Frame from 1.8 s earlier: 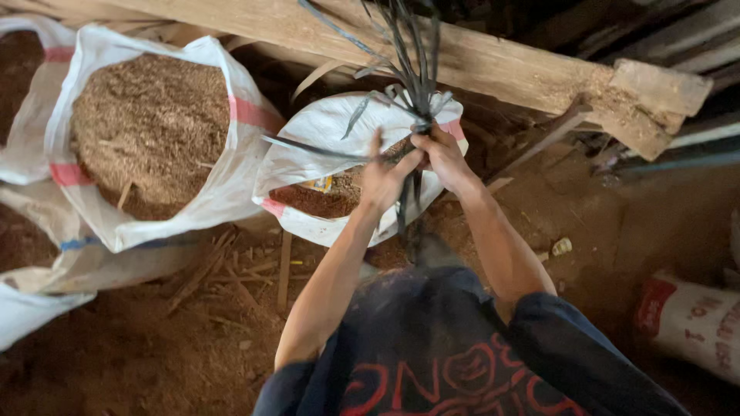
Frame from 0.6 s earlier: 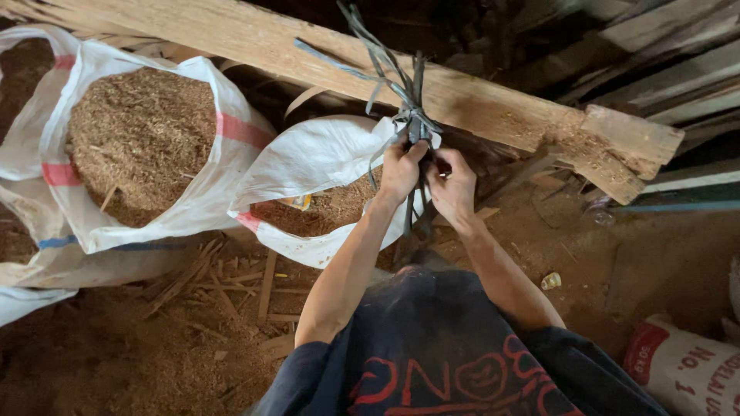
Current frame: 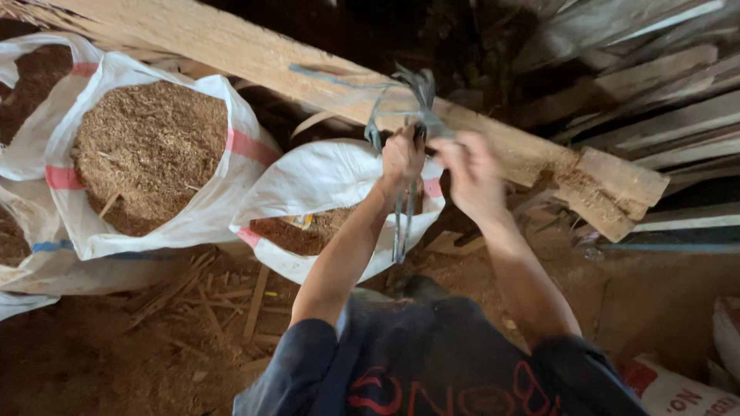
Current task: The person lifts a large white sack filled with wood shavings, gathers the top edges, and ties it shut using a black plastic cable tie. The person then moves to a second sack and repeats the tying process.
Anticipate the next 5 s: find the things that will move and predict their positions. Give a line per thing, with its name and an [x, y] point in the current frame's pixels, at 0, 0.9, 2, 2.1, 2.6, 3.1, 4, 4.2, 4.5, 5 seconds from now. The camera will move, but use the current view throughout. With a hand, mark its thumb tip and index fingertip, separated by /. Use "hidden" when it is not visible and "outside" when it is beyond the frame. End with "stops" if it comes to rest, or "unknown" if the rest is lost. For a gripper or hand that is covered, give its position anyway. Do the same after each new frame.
white woven sack with red stripes, partly filled with wood shavings: [330, 214] [323, 226] [380, 211] [388, 207] [397, 228] [389, 226] [385, 243] [391, 255] [417, 265] [475, 272]
single black plastic tie strip: hidden hidden hidden hidden hidden hidden [474, 144] [491, 178] [548, 213] [603, 285]
left hand: [419, 137]/[418, 125] [330, 197]/[313, 186] [375, 282]/[365, 289] [372, 281]/[367, 283] [392, 302]/[388, 307] [378, 326]/[370, 329] [328, 356]/[330, 341] [326, 354]/[332, 330] [328, 325]/[343, 322] [380, 272]/[379, 282]
right hand: [448, 146]/[444, 142] [392, 255]/[395, 257] [415, 272]/[418, 271] [415, 275]/[419, 279] [442, 312]/[435, 306] [448, 275]/[446, 268] [465, 147]/[455, 147] [470, 184]/[467, 190] [511, 243]/[510, 251] [559, 295]/[551, 302]

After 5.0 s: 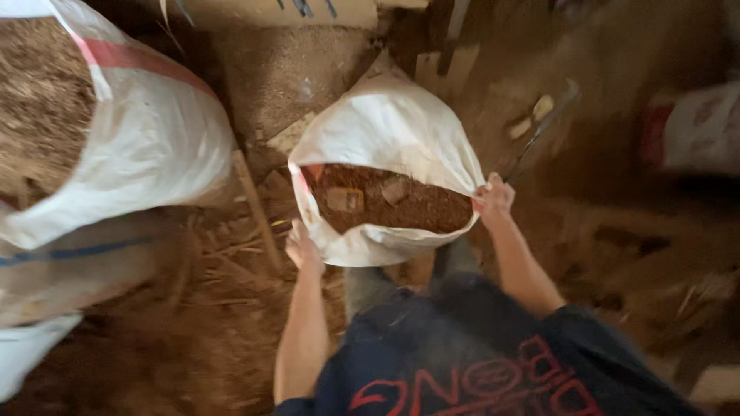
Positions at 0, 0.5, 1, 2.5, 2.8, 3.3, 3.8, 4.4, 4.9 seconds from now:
white woven sack with red stripes, partly filled with wood shavings: [387, 179] [378, 172] [361, 175] [394, 161] [375, 173] [356, 192] [355, 200] [389, 189] [380, 196]
single black plastic tie strip: [534, 139] [487, 129] hidden [340, 266] [335, 260] [334, 236] [444, 114] [481, 160] [462, 141]
small clear plastic container with yellow label: [345, 200] [345, 200] [345, 200] [361, 184] [358, 108] hidden hidden hidden hidden
left hand: [301, 218]/[308, 228] [342, 280]/[330, 283] [340, 270]/[333, 271] [363, 264]/[349, 266] [361, 266]/[351, 263] [361, 246]/[369, 237] [353, 254]/[325, 264] [324, 302]/[328, 297] [280, 314]/[292, 293]
right hand: [495, 168]/[490, 178] [497, 117]/[488, 129] [430, 157]/[431, 154] [349, 168]/[361, 158] [378, 137]/[378, 134] [407, 272]/[378, 237] [444, 137]/[446, 128] [481, 92]/[478, 88] [477, 94]/[473, 98]

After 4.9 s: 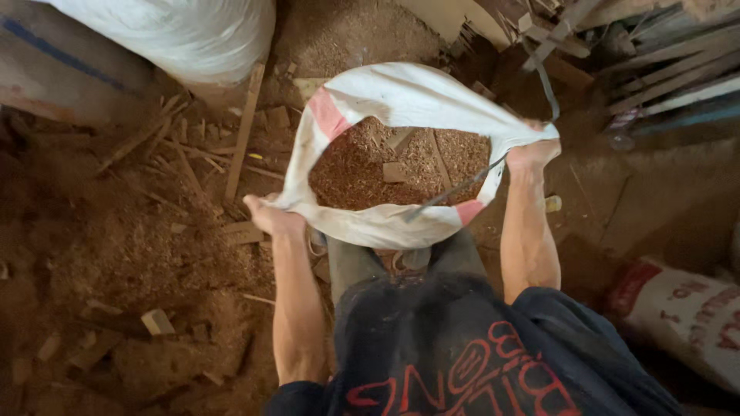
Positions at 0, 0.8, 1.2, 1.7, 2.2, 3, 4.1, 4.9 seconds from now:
white woven sack with red stripes, partly filled with wood shavings: [402, 156] [442, 166] [443, 187] [409, 168] [420, 169] [445, 173] [434, 174] [457, 188]
single black plastic tie strip: [503, 159] [485, 227] [517, 216] [500, 234] [503, 240] [506, 216] [530, 221] [464, 250]
left hand: [243, 200]/[266, 191] [331, 157]/[318, 157] [365, 178]/[342, 165] [289, 180]/[291, 180] [297, 186]/[295, 187] [352, 144]/[349, 151] [338, 177]/[336, 178] [334, 176]/[337, 180]
right hand: [546, 124]/[540, 126] [515, 245]/[510, 248] [536, 253]/[532, 247] [535, 216]/[531, 214] [554, 213]/[559, 207] [539, 231]/[533, 232] [542, 240]/[544, 243] [493, 224]/[487, 230]

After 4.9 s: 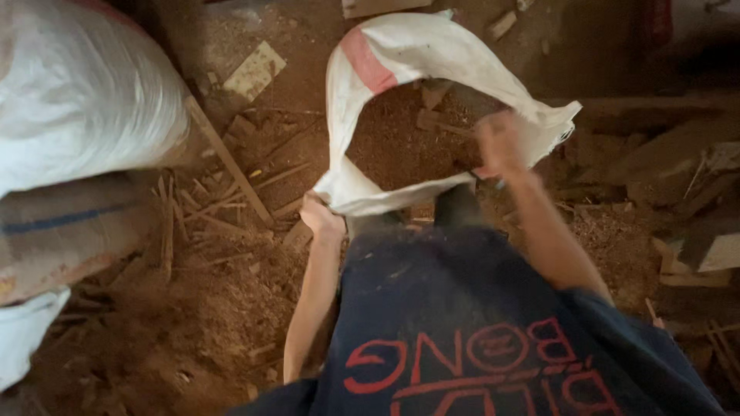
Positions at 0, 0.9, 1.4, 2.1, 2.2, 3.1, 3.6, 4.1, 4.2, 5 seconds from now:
white woven sack with red stripes, partly filled with wood shavings: [428, 116] [408, 152] [375, 180] [380, 147] [385, 153] [378, 158] [367, 150] [357, 154] [358, 153] [363, 157]
single black plastic tie strip: [474, 170] [411, 223] [314, 257] [328, 218] [327, 225] [331, 160] [302, 179] [316, 191] [316, 194] [304, 190]
small wooden offcut block: [435, 94] [401, 166] [109, 238] stops
left hand: [315, 192]/[320, 194] [353, 225]/[336, 227] [312, 252]/[313, 244] [326, 197]/[347, 198] [339, 193]/[351, 202] [306, 208]/[302, 204] [302, 204]/[307, 186] [293, 204]/[290, 191] [293, 205]/[291, 193] [301, 210]/[296, 190]
right hand: [484, 126]/[483, 134] [403, 180]/[404, 184] [341, 287]/[311, 237] [326, 227]/[332, 231] [327, 232]/[332, 234] [348, 175]/[348, 172] [356, 200]/[355, 198] [352, 191]/[352, 166] [332, 197]/[327, 164] [305, 195]/[307, 191]

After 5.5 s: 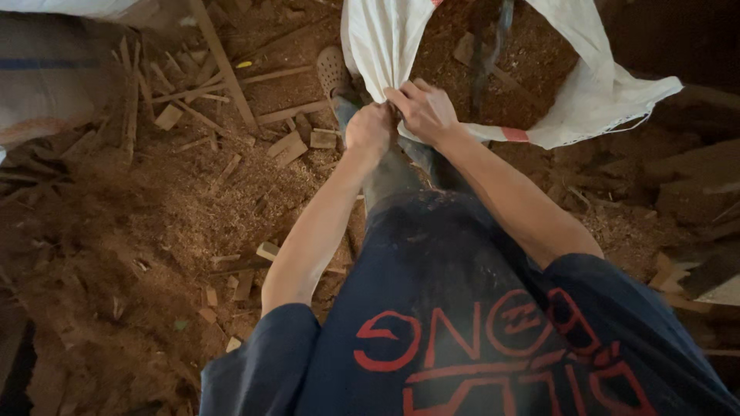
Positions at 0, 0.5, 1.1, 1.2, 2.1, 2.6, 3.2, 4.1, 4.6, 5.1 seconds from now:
white woven sack with red stripes, partly filled with wood shavings: [491, 64] [492, 56] [497, 47] [496, 47] [492, 60] [490, 60] [486, 58] [478, 75] [483, 90] [480, 89]
single black plastic tie strip: [483, 75] [474, 120] [480, 125] [476, 127] [425, 109] [419, 105] [419, 111] [416, 120] [419, 128] [421, 135]
left hand: [391, 121]/[386, 122] [397, 112]/[399, 121] [399, 108]/[404, 119] [403, 106]/[406, 121] [411, 110]/[405, 105] [418, 106]/[409, 102] [410, 108]/[409, 96] [395, 96]/[388, 102] [407, 131]/[408, 148] [415, 113]/[419, 115]
right hand: [405, 118]/[392, 97] [404, 139]/[405, 115] [405, 136]/[409, 128] [418, 117]/[422, 115] [438, 105]/[438, 102] [427, 96]/[427, 96] [428, 102]/[421, 106] [431, 131]/[441, 144] [458, 138]/[454, 149] [427, 154]/[436, 174]

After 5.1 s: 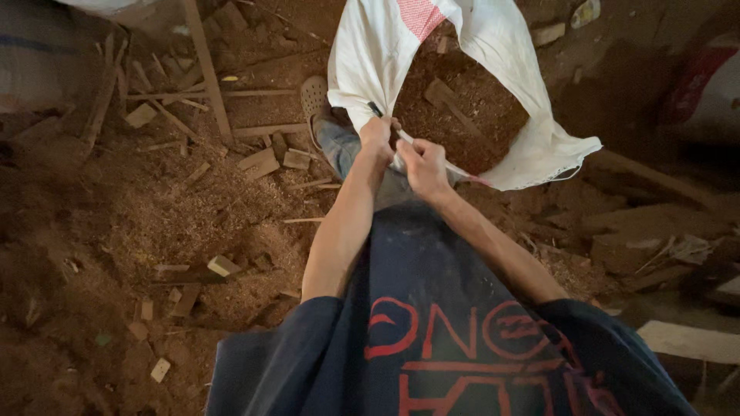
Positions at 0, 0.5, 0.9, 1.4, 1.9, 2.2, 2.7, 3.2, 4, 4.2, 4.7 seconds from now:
white woven sack with red stripes, partly filled with wood shavings: [451, 92] [447, 86] [457, 80] [445, 77] [461, 107] [477, 164] [463, 147] [454, 129] [462, 128] [458, 127] [462, 134]
single black plastic tie strip: [395, 129] [391, 130] [392, 131] [402, 132] [466, 155] [418, 219] [465, 276] [432, 235] [436, 211] [440, 205] [432, 198]
left hand: [391, 116]/[394, 117] [386, 135]/[394, 137] [382, 113]/[383, 115] [370, 119]/[374, 121] [407, 116]/[407, 121] [424, 180]/[418, 191] [426, 209]/[432, 189] [423, 195]/[404, 187] [435, 197]/[412, 200] [431, 199]/[409, 200] [424, 199]/[415, 194]
right hand: [402, 138]/[409, 159] [401, 144]/[408, 164] [396, 147]/[411, 167] [435, 139]/[439, 144] [420, 170]/[426, 164] [397, 192]/[404, 180] [489, 287]/[483, 281] [452, 235]/[442, 235] [426, 216]/[419, 210] [426, 214]/[421, 215] [422, 203]/[417, 200]

